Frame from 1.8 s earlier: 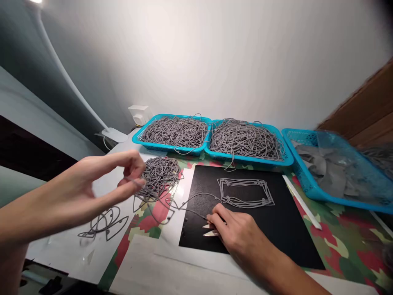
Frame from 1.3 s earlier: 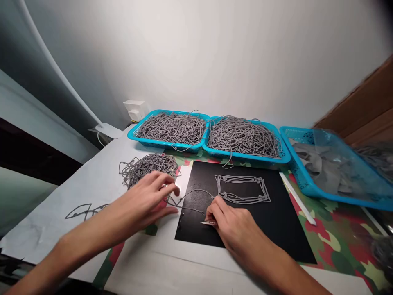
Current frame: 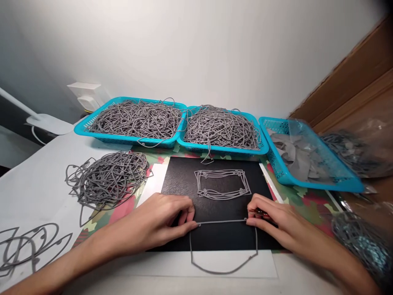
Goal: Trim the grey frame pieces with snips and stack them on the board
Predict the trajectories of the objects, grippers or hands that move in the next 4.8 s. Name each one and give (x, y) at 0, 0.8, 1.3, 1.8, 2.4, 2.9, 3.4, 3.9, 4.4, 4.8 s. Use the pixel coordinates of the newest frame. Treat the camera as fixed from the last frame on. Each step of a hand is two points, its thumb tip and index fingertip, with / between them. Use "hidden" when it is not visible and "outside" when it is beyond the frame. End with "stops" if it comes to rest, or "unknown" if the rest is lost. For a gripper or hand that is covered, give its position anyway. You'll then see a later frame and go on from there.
red-handled snips: (260, 215) (264, 210) (266, 211) (264, 228) (274, 221) (270, 217) (271, 217) (274, 217) (273, 215) (270, 212)
grey flexible frame piece: (223, 246) (222, 240) (222, 227) (219, 225) (227, 227) (223, 236) (224, 234) (223, 228) stops
left hand: (196, 223)/(184, 228) (196, 232)/(194, 240) (188, 212)/(192, 213) (187, 200)/(187, 210) (195, 253)/(196, 260) (196, 212)/(193, 218) (196, 219)/(193, 221) (199, 215)/(195, 222) (199, 216)/(198, 224) (197, 211)/(195, 219)
right hand: (247, 218)/(253, 224) (244, 207)/(244, 208) (247, 206)/(246, 208) (248, 242)/(251, 239) (260, 227)/(264, 235) (251, 218)/(245, 206) (247, 219)/(250, 218) (249, 215)/(250, 209) (252, 210)/(250, 202) (251, 209)/(248, 206)

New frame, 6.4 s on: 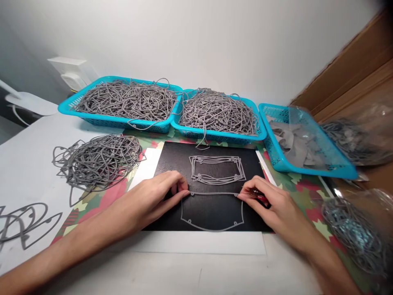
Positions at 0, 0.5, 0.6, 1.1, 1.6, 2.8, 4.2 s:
red-handled snips: (259, 197) (259, 203) (258, 202) (253, 211) (244, 205) (248, 202) (239, 201)
grey flexible frame piece: (212, 211) (204, 210) (202, 210) (198, 213) (197, 214) (202, 211) (202, 214)
left hand: (184, 190)/(182, 193) (185, 203)/(175, 189) (182, 203)/(174, 189) (175, 207)/(163, 195) (174, 194)/(163, 197) (174, 197)/(165, 198) (170, 205)/(162, 213)
right hand: (241, 193)/(245, 198) (238, 200)/(248, 209) (237, 201)/(248, 209) (230, 209)/(242, 214) (229, 202)/(233, 204) (236, 202)/(233, 200) (239, 206)/(231, 199)

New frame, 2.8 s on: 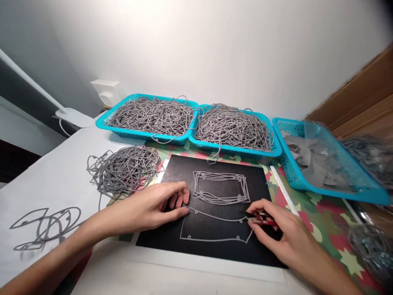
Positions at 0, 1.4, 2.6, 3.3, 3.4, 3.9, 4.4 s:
red-handled snips: (264, 220) (254, 218) (256, 183) (252, 186) (253, 186) (263, 187) (288, 195)
grey flexible frame piece: (217, 227) (217, 229) (219, 187) hidden hidden hidden hidden
grey flexible frame piece: hidden hidden hidden hidden hidden outside (253, 268)
left hand: (191, 210)/(182, 210) (186, 217)/(178, 225) (196, 177)/(193, 181) (222, 140)/(213, 148) (223, 123)/(213, 134) unknown
right hand: (251, 220)/(248, 216) (255, 225)/(246, 215) (242, 176)/(239, 181) (247, 182)/(243, 184) (247, 184)/(243, 184) (254, 178)/(250, 182) (273, 180)/(266, 196)

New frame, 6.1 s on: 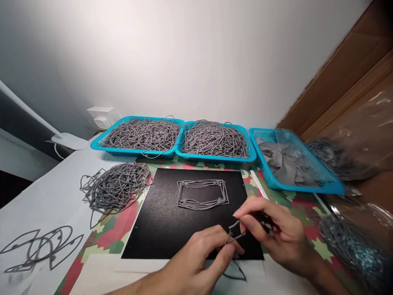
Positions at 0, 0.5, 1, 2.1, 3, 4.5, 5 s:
red-handled snips: (265, 221) (257, 207) (255, 212) (251, 210) (244, 199) (234, 190) (228, 196)
grey flexible frame piece: (235, 246) (218, 226) (217, 230) (215, 223) (207, 207) (202, 193) (202, 194)
left hand: (238, 246)/(245, 264) (216, 269)/(207, 294) (193, 230)/(182, 231) (186, 221)/(188, 221) (186, 197)/(183, 198) (182, 185)/(179, 189) (187, 193)/(185, 194)
right hand: (240, 219)/(236, 221) (233, 199)/(236, 210) (235, 211)/(247, 219) (235, 209)/(232, 212) (227, 195)/(228, 200) (220, 185)/(219, 181) (215, 191)/(218, 199)

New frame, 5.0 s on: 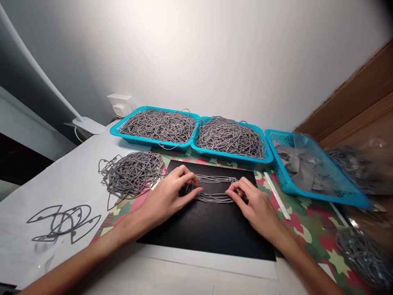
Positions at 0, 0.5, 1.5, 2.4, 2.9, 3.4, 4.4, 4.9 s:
red-handled snips: (241, 194) (246, 196) (253, 191) (248, 178) (249, 180) (252, 184) (255, 237) (250, 214)
grey flexible frame piece: hidden hidden hidden hidden (106, 153) (139, 182) (212, 247) (221, 225)
left hand: (201, 187)/(197, 188) (200, 194)/(199, 197) (167, 173)/(155, 166) (144, 176)/(142, 179) (100, 139)/(103, 146) unknown
right hand: (228, 188)/(230, 196) (232, 191)/(234, 200) (244, 183)/(245, 189) (253, 183)/(244, 177) (252, 183)/(245, 176) (254, 183)/(248, 179) (240, 241)/(246, 246) (235, 216)/(243, 217)

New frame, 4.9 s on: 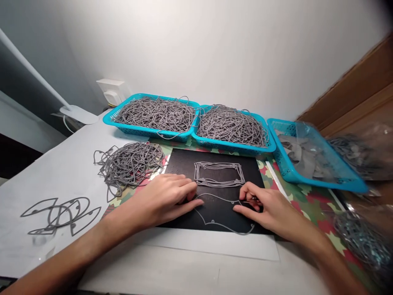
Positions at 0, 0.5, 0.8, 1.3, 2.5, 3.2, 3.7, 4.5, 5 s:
red-handled snips: (253, 202) (257, 202) (255, 200) (268, 180) (257, 196) (256, 196) (265, 190) (250, 167) (258, 170)
grey flexible frame piece: (225, 213) (225, 215) (229, 214) (223, 211) (222, 211) (220, 212) (221, 216) (223, 175) hidden
left hand: (205, 202)/(188, 203) (192, 207)/(189, 207) (207, 230)/(201, 230) (192, 199)/(186, 204) (200, 201)/(197, 198) (202, 204)/(197, 203) (210, 217)/(206, 212) (204, 168)/(201, 171) (177, 163)/(167, 162)
right hand: (238, 204)/(246, 205) (246, 200)/(247, 202) (253, 200)/(248, 201) (258, 179)/(253, 173) (244, 198)/(246, 197) (248, 196)/(240, 194) (250, 191)/(248, 195) (238, 164)/(240, 170) (251, 166)/(246, 165)

